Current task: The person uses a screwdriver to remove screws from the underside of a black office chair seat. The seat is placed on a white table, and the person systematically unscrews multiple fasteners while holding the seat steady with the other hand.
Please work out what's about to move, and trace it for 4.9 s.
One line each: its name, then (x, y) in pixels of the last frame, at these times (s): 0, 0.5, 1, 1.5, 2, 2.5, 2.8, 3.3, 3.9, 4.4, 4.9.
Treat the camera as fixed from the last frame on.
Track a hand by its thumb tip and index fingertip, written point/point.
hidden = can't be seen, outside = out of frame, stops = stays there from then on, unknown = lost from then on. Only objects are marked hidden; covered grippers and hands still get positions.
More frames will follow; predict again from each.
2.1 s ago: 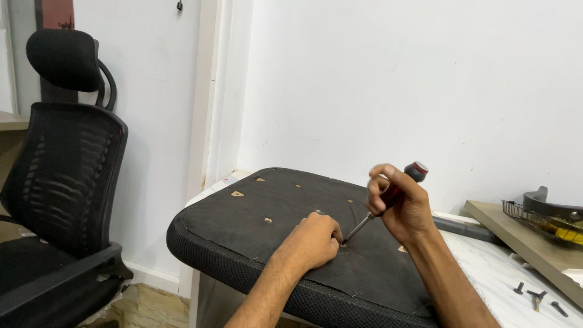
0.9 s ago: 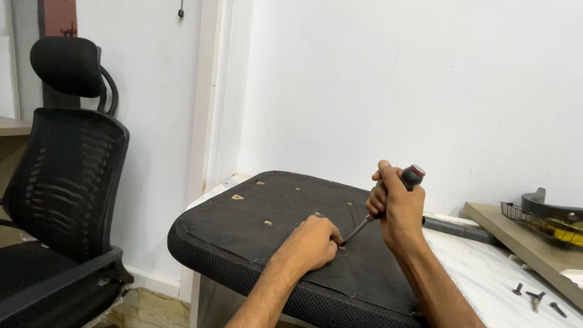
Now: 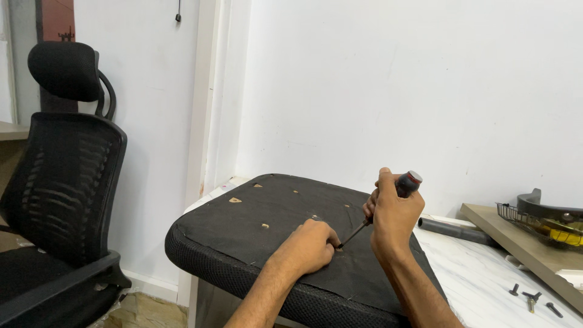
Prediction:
red and black screwdriver: (381, 209) (471, 221) (562, 274) (560, 289) (562, 252) (401, 286) (394, 292) (444, 257) (381, 228) (381, 240) (384, 243)
black chair seat cushion: (307, 241) (307, 241) (307, 241) (307, 241) (307, 241) (306, 242) (309, 242) (354, 246) (380, 254) stops
left hand: (326, 247)/(337, 245) (327, 248)/(337, 248) (327, 248)/(335, 249) (328, 248)/(335, 250) (327, 248)/(333, 244) (212, 218)/(206, 210) (202, 218)/(210, 210) (266, 247)/(265, 241) (299, 235)/(296, 227) (363, 258)/(363, 247) (366, 258)/(361, 254)
right hand: (383, 171)/(381, 186) (435, 190)/(445, 202) (532, 290)/(550, 292) (541, 300)/(556, 302) (532, 264)/(544, 266) (379, 287)/(372, 265) (375, 291)/(371, 264) (425, 264)/(437, 249) (365, 239)/(373, 239) (374, 251)/(376, 245) (369, 251)/(380, 250)

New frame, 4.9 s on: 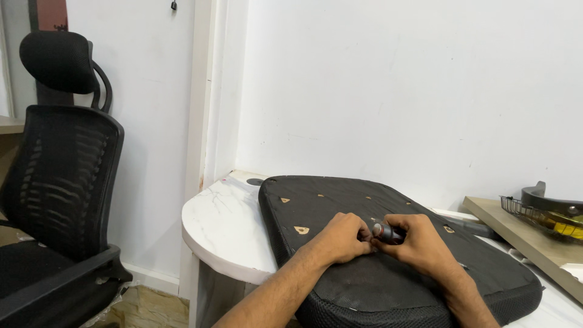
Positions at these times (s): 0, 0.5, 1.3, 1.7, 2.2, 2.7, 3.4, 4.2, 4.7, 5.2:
red and black screwdriver: (389, 234) (398, 228) (416, 195) (410, 196) (396, 195) (392, 196) (394, 195) (396, 195) (400, 197) (401, 197)
right hand: (373, 243)/(384, 241) (379, 230)/(380, 221) (425, 172)/(429, 162) (410, 173)/(416, 160) (395, 187)/(392, 167) (387, 192)/(392, 181) (397, 190)/(395, 182) (389, 194)/(389, 185) (392, 193)/(395, 189) (396, 191)/(394, 178)

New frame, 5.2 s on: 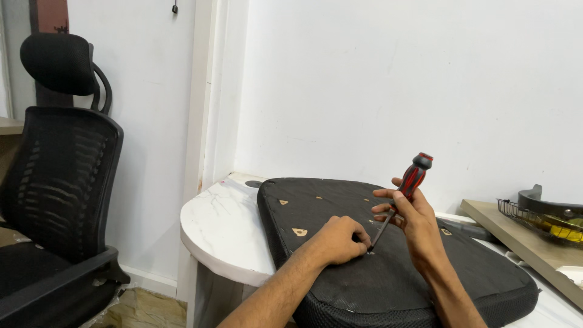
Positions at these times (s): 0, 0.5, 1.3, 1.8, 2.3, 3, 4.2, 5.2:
right hand: (394, 194)/(392, 181) (388, 199)/(391, 188) (386, 200)/(396, 191) (394, 194)/(394, 190) (393, 194)/(389, 183) (396, 193)/(397, 192) (398, 193)/(393, 182) (393, 195)/(396, 189)

